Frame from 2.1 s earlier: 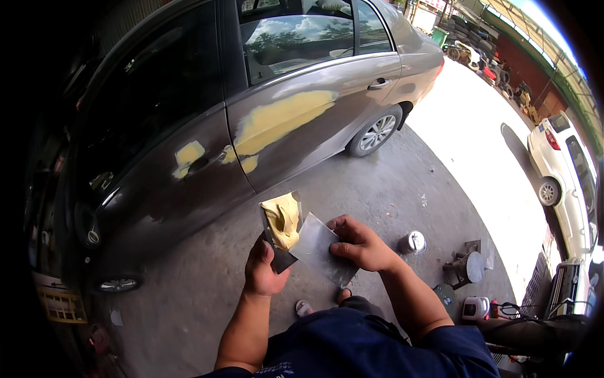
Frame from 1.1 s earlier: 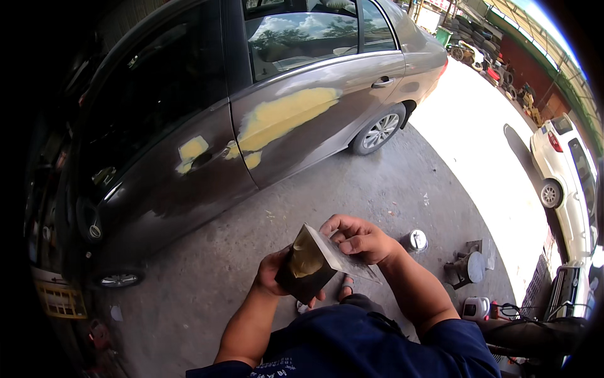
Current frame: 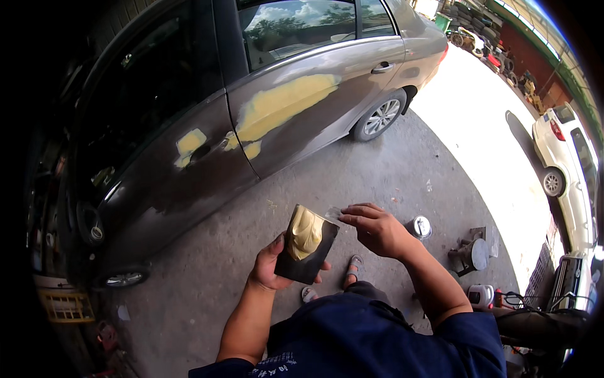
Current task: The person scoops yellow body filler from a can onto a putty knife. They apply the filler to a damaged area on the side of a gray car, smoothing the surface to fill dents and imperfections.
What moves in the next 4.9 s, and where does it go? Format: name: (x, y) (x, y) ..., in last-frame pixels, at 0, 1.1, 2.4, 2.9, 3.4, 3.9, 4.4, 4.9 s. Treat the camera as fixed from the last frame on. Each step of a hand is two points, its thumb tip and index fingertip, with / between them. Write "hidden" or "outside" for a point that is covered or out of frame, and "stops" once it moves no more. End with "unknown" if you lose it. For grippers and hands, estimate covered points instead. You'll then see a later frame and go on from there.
flat metal putty scraper: (306, 246) (305, 256) (286, 217) (281, 214) (310, 232) (303, 222) (303, 244) (290, 216)
flat metal putty scraper: (337, 217) (330, 229) (323, 233) (324, 232) (346, 229) (333, 238) (335, 228) (307, 215)
left hand: (274, 237)/(312, 226) (273, 249)/(316, 239) (290, 235)/(286, 211) (283, 232)/(279, 207) (303, 247)/(302, 209) (291, 239)/(305, 211) (274, 238)/(313, 226) (273, 224)/(295, 204)
right hand: (365, 232)/(346, 218) (351, 241)/(334, 231) (329, 242)/(322, 223) (334, 240)/(327, 219) (346, 222)/(340, 219) (342, 237)/(340, 220) (362, 242)/(350, 232) (333, 238)/(313, 222)

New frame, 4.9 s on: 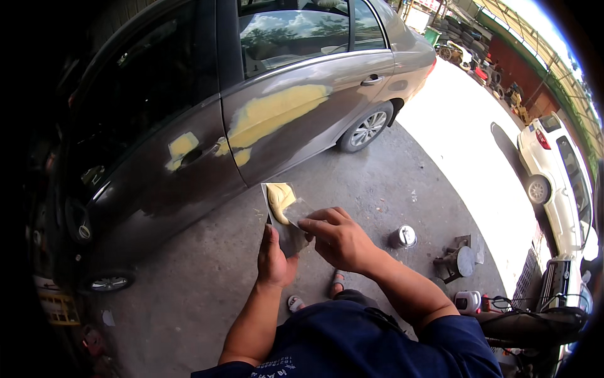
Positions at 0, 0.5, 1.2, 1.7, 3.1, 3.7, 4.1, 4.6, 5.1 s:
flat metal putty scraper: (283, 217) (288, 246) (307, 224) (307, 250) (286, 217) (302, 240) (290, 210) (289, 248) (275, 216)
flat metal putty scraper: (300, 216) (315, 223) (338, 229) (323, 215) (314, 210) (319, 199) (322, 243) (308, 225) (298, 215)
left hand: (266, 225)/(287, 206) (259, 235)/(299, 217) (292, 231)/(311, 207) (273, 240)/(317, 234) (265, 224)/(284, 205) (260, 231)/(306, 216) (273, 226)/(295, 199) (257, 239)/(302, 228) (260, 225)/(276, 206)
right hand: (325, 239)/(306, 223) (349, 241)/(320, 233) (347, 228)/(342, 210) (357, 232)/(337, 226) (341, 232)/(319, 214) (354, 217)/(333, 206) (333, 244)/(325, 223) (338, 243)/(319, 233) (328, 234)/(304, 220)

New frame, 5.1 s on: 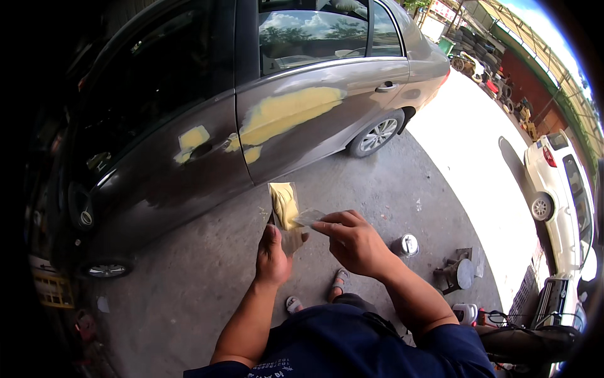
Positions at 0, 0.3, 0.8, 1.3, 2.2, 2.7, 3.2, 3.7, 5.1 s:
flat metal putty scraper: (286, 217) (282, 221) (292, 232) (293, 230) (293, 212) (306, 180) (269, 157) (244, 144) (222, 201)
flat metal putty scraper: (311, 218) (317, 216) (365, 208) (331, 230) (332, 168) (333, 153) (310, 140) (268, 148) (246, 142)
left hand: (271, 226)/(287, 207) (257, 222)/(283, 206) (257, 233)/(298, 211) (279, 243)/(291, 223) (266, 205)/(302, 204) (280, 173)/(310, 171) (245, 155)/(274, 151) (232, 151)/(241, 146) (209, 204)/(223, 194)
right hand: (339, 239)/(316, 224) (348, 240)/(323, 224) (380, 222)/(375, 201) (341, 222)/(332, 193) (349, 182)/(332, 156) (350, 169)/(331, 149) (317, 157)/(312, 139) (271, 165)/(269, 150) (244, 151)/(241, 143)

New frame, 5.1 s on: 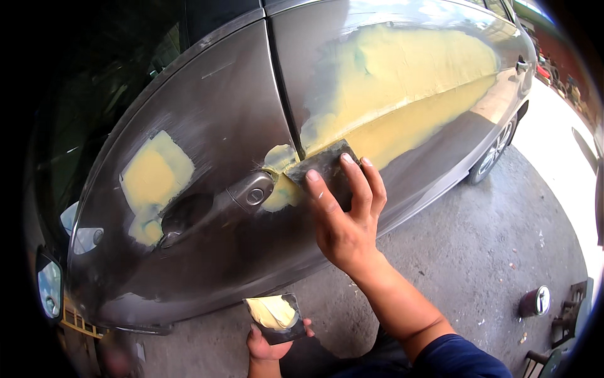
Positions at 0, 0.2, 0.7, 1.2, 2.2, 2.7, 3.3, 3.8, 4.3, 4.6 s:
flat metal putty scraper: (277, 318) (279, 315) (287, 313) (290, 315) (294, 318) (296, 318) (297, 318) (298, 320) (292, 311) (309, 302)
flat metal putty scraper: (327, 174) (324, 172) (326, 178) (323, 179) (320, 178) (318, 178) (316, 179) (314, 179) (333, 232) (347, 258)
left hand: (245, 328)/(279, 300) (247, 324)/(283, 297) (258, 321)/(294, 297) (262, 323)/(294, 299) (267, 324)/(299, 300) (268, 325)/(304, 300) (270, 325)/(304, 301) (269, 327)/(305, 303) (260, 309)/(297, 295) (270, 298)/(318, 281)

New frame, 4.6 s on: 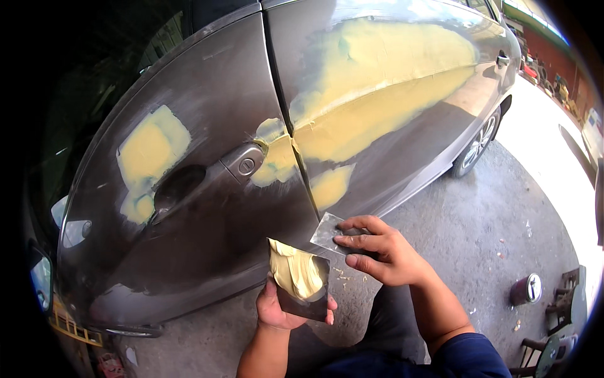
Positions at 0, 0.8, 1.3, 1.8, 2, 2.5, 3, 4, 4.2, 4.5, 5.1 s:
flat metal putty scraper: (299, 280) (284, 270) (280, 277) (276, 263) (261, 261) (268, 270) (269, 271) (263, 273) (258, 277) stops
flat metal putty scraper: (335, 233) (325, 161) (306, 155) (320, 247) (321, 267) (313, 142) (311, 161) (324, 180) (315, 181) (310, 181) (308, 177)
left hand: (259, 278)/(307, 258) (276, 299)/(275, 251) (273, 304)/(271, 258) (279, 294)/(268, 246) (268, 296)/(255, 248) (274, 303)/(263, 256) (273, 303)/(264, 259) (268, 305)/(251, 257) (265, 308)/(245, 262) stops
right hand: (352, 257)/(339, 238) (344, 192)/(333, 150) (327, 189)/(312, 146) (349, 274)/(323, 244) (352, 278)/(324, 262) (338, 184)/(327, 139) (336, 201)/(328, 159) (339, 209)/(336, 179) (330, 207)/(328, 179) (325, 208)/(323, 180) (329, 217)/(330, 188)

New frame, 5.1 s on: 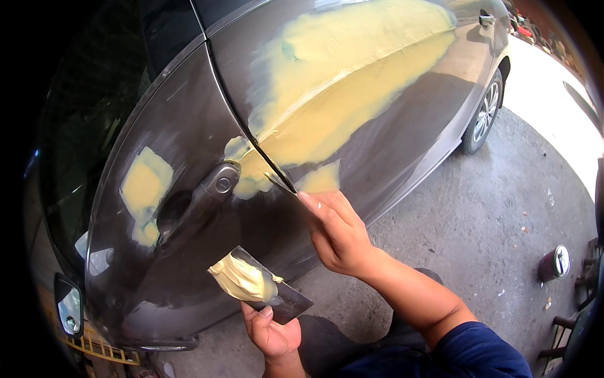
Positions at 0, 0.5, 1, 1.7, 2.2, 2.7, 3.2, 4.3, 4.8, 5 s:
flat metal putty scraper: (259, 283) (261, 270) (294, 267) (330, 273) (328, 297) (300, 267) (293, 255) (295, 292) stops
flat metal putty scraper: (283, 186) (316, 272) (352, 261) (364, 273) (324, 282) (367, 222) (332, 258) (302, 134) (303, 137) (299, 138)
left hand: (268, 313)/(247, 273) (270, 302)/(255, 257) (294, 302)/(288, 250) (333, 293)/(332, 263) (317, 301)/(315, 270) (298, 291)/(282, 251) (309, 292)/(281, 247) (297, 320)/(282, 281) stops
right hand: (314, 221)/(302, 194) (346, 279)/(326, 265) (360, 255)/(348, 244) (368, 264)/(362, 239) (371, 297)/(337, 293) (375, 254)/(367, 227) (353, 285)/(336, 269) (309, 165)/(295, 135) (313, 169)/(298, 140) (308, 169)/(293, 141)

